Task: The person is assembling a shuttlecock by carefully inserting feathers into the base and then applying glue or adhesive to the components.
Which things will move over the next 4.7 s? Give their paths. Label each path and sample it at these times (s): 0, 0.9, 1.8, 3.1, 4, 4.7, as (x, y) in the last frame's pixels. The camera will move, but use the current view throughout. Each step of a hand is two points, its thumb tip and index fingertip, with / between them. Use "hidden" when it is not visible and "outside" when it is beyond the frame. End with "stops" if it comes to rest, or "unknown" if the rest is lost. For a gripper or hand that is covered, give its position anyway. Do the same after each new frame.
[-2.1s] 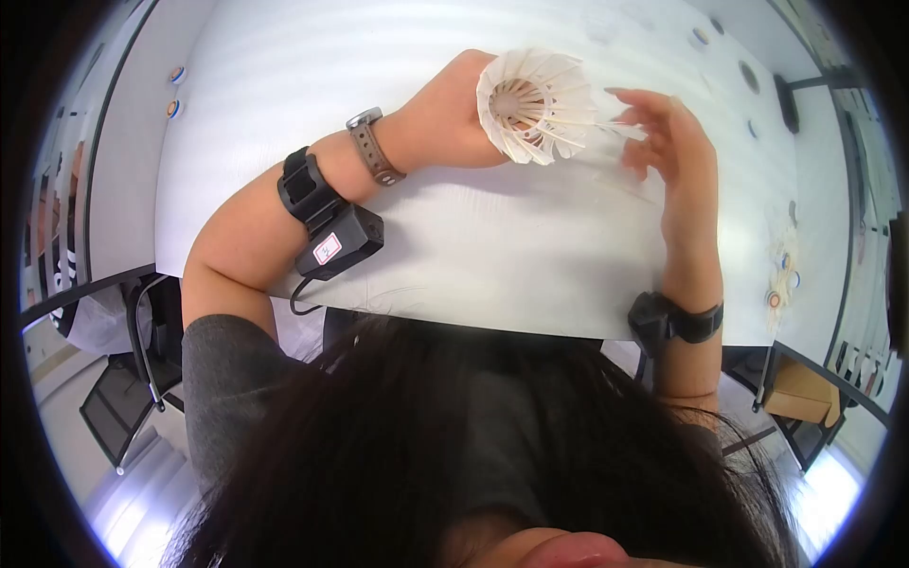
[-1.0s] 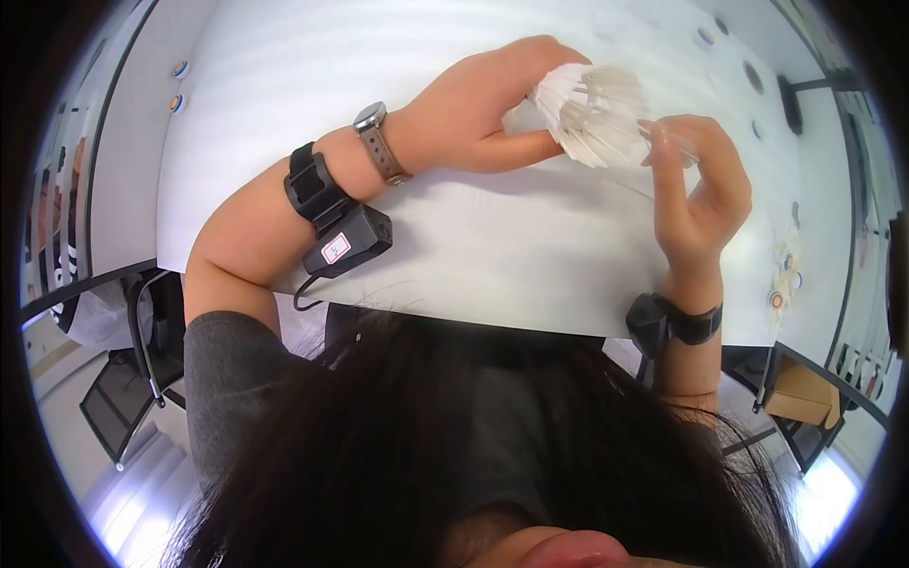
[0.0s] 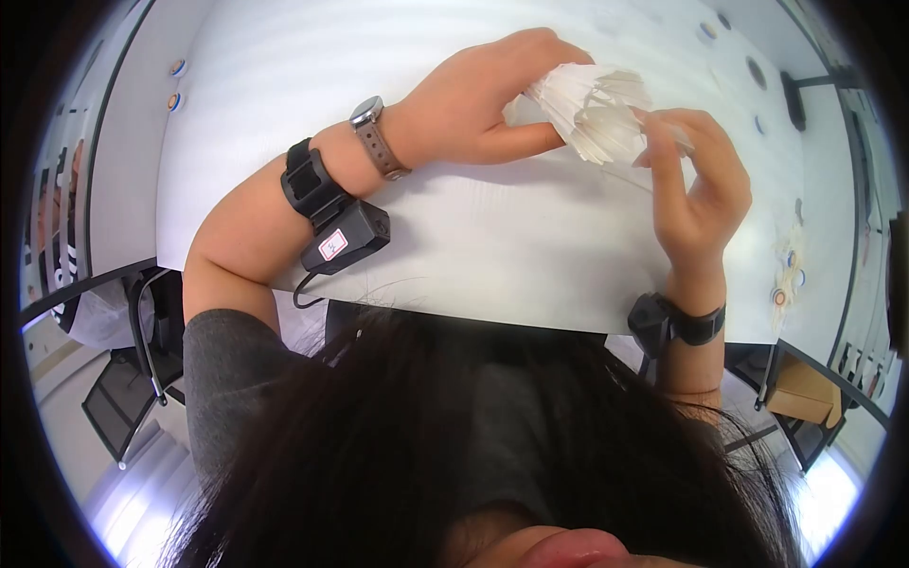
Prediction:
white feather shuttlecock: (587, 111) (596, 126) (596, 135) (603, 144) (604, 147) (600, 119)
left hand: (568, 134)/(592, 75) (563, 120)/(611, 74) (561, 121)/(613, 86) (567, 130)/(620, 93) (565, 126)/(626, 98) (570, 143)/(579, 71)
right hand: (647, 127)/(640, 119) (651, 136)/(647, 127) (650, 133)/(632, 115) (664, 132)/(650, 121) (662, 132)/(649, 122) (658, 136)/(652, 129)

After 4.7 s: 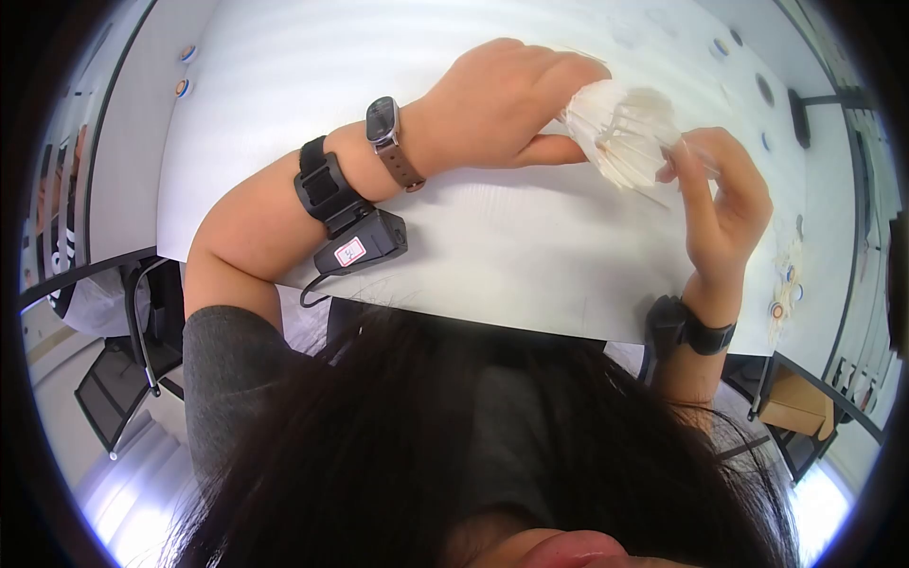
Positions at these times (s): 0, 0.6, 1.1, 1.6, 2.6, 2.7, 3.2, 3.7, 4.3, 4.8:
white feather shuttlecock: (619, 131) (617, 122) (618, 158) (609, 158) (604, 156) (584, 141) (573, 140) (482, 10) outside outside
white feather: (687, 153) (668, 155) (673, 185) (658, 168) (676, 158) (683, 145) (657, 147) (550, 210) stops
white feather: hidden hidden hidden hidden hidden hidden hidden (530, 117) (530, 93) hidden
left hand: (588, 152)/(601, 82) (585, 151)/(595, 77) (586, 166)/(593, 108) (573, 160)/(588, 111) (583, 167)/(593, 100) (572, 159)/(584, 89) (575, 152)/(580, 109) (546, 31)/(548, 11) (547, 21)/(532, 21) (560, 42)/(544, 9)
right hand: (674, 151)/(669, 144) (668, 170)/(664, 152) (667, 193)/(661, 178) (659, 182)/(650, 163) (675, 156)/(653, 152) (682, 146)/(667, 136) (650, 147)/(632, 132) (623, 137)/(630, 105) (557, 136)/(549, 128) (591, 100)/(592, 103)

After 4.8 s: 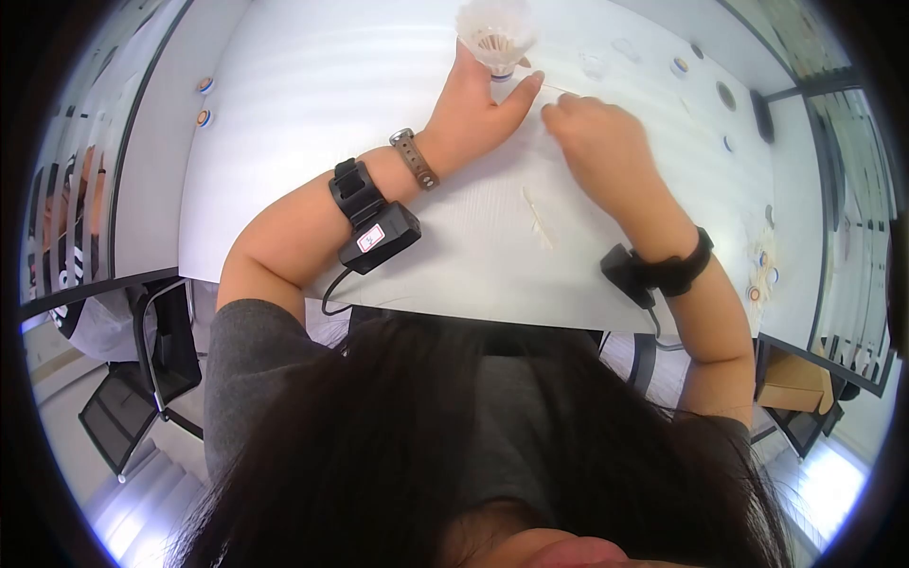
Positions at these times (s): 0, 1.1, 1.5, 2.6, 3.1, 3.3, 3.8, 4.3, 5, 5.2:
white feather shuttlecock: (497, 35) (566, 136) (575, 140) (565, 157) (559, 149) (559, 155) (552, 160) (546, 161) (549, 172) (551, 176)
white feather: hidden (631, 121) (633, 123) (622, 158) (611, 159) (616, 153) (613, 172) (607, 172) stops
left hand: (537, 85)/(524, 58) (519, 121)/(547, 102) (538, 141)/(552, 109) (543, 155)/(551, 133) (538, 151)/(546, 126) (536, 160)/(551, 127) (544, 182)/(558, 147) (536, 174)/(548, 147) (540, 186)/(549, 149) (541, 185)/(553, 148)
right hand: (565, 130)/(565, 132) (638, 130)/(635, 110) (648, 138)/(644, 123) (606, 167)/(613, 148) (600, 164)/(599, 149) (605, 157)/(603, 145) (607, 182)/(606, 162) (598, 176)/(596, 171) (593, 173)/(589, 166) (598, 172)/(597, 177)

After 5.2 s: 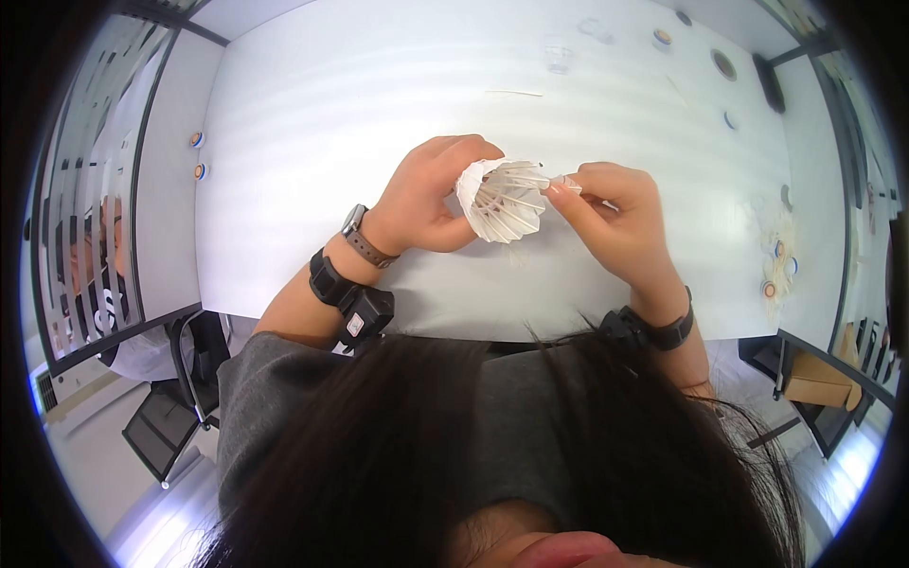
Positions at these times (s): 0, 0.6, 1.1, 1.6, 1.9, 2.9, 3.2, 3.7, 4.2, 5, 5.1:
white feather shuttlecock: (501, 199) (496, 174) (508, 192) (499, 196) (500, 200) (506, 191) (510, 201) (516, 201) (514, 194) stops
white feather: (554, 183) (536, 176) (541, 186) (540, 184) (541, 183) (541, 171) (542, 175) (553, 182) hidden hidden hidden
left hand: (493, 210)/(501, 169) (493, 197)/(500, 156) (500, 202)/(503, 165) (502, 207)/(507, 159) (502, 209)/(509, 162) (500, 197)/(501, 158) (506, 198)/(504, 169) (507, 195)/(506, 168) (504, 192)/(510, 167) (503, 199)/(507, 166) (500, 200)/(506, 167)
right hand: (546, 191)/(549, 195) (555, 193)/(555, 181) (548, 195)/(564, 195) (552, 198)/(555, 203) (552, 200)/(559, 207) (556, 187)/(551, 186) (554, 189)/(549, 188) (558, 193)/(551, 188) (529, 187)/(526, 191) (525, 193)/(544, 210) (522, 194)/(539, 212)

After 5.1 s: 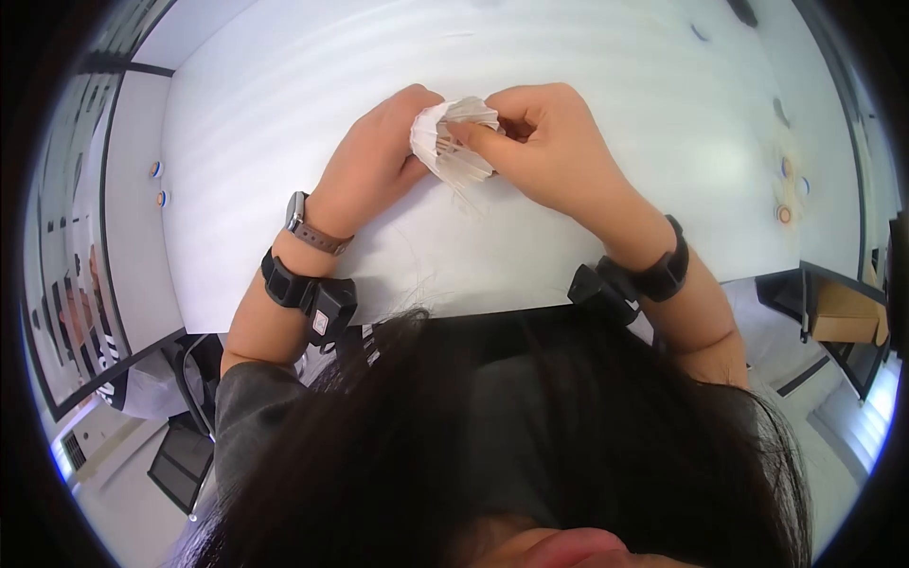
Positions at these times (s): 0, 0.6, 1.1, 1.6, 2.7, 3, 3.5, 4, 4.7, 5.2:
white feather shuttlecock: (454, 139) (454, 114) (459, 112) (464, 115) (466, 122) (493, 141) (507, 147) (496, 149) (397, 73) (428, 82)
left hand: (445, 148)/(443, 110) (437, 129)/(428, 94) (437, 126)/(426, 93) (439, 130)/(428, 98) (433, 122)/(430, 92) (449, 123)/(455, 104) (460, 126)/(466, 111) (458, 127)/(461, 106) (413, 81)/(374, 52) (421, 93)/(397, 60)
right hand: (458, 130)/(488, 150) (479, 100)/(480, 106) (492, 109)/(490, 114) (515, 107)/(498, 93) (513, 106)/(504, 96) (536, 124)/(520, 115) (569, 106)/(542, 114) (567, 70)/(543, 71) (571, 73)/(575, 44) (515, 71)/(508, 57)

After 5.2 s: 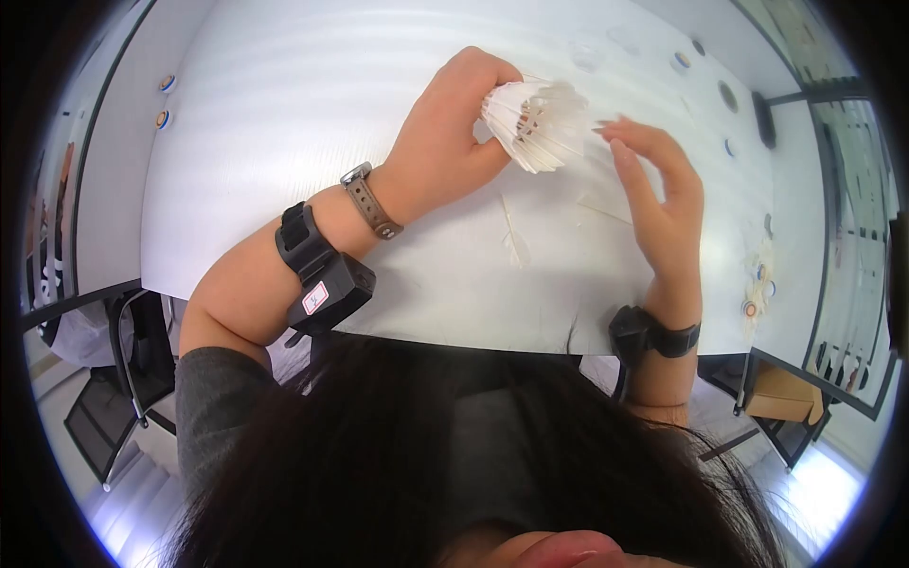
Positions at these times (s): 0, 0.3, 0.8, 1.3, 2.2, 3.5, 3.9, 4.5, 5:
white feather shuttlecock: (535, 124) (550, 165) (546, 165) (540, 167) (563, 183) (557, 177) (554, 171) stops
left hand: (522, 130)/(518, 89) (527, 155)/(532, 126) (525, 155)/(529, 129) (516, 151)/(529, 125) (531, 164)/(544, 138) (532, 173)/(531, 147) stops
right hand: (616, 151)/(611, 134) (570, 172)/(572, 178) (559, 172)/(569, 206) (556, 171)/(566, 204) (599, 191)/(583, 172) (560, 169)/(557, 166) (575, 165)/(569, 160) (580, 177)/(572, 151) (575, 159)/(573, 150)

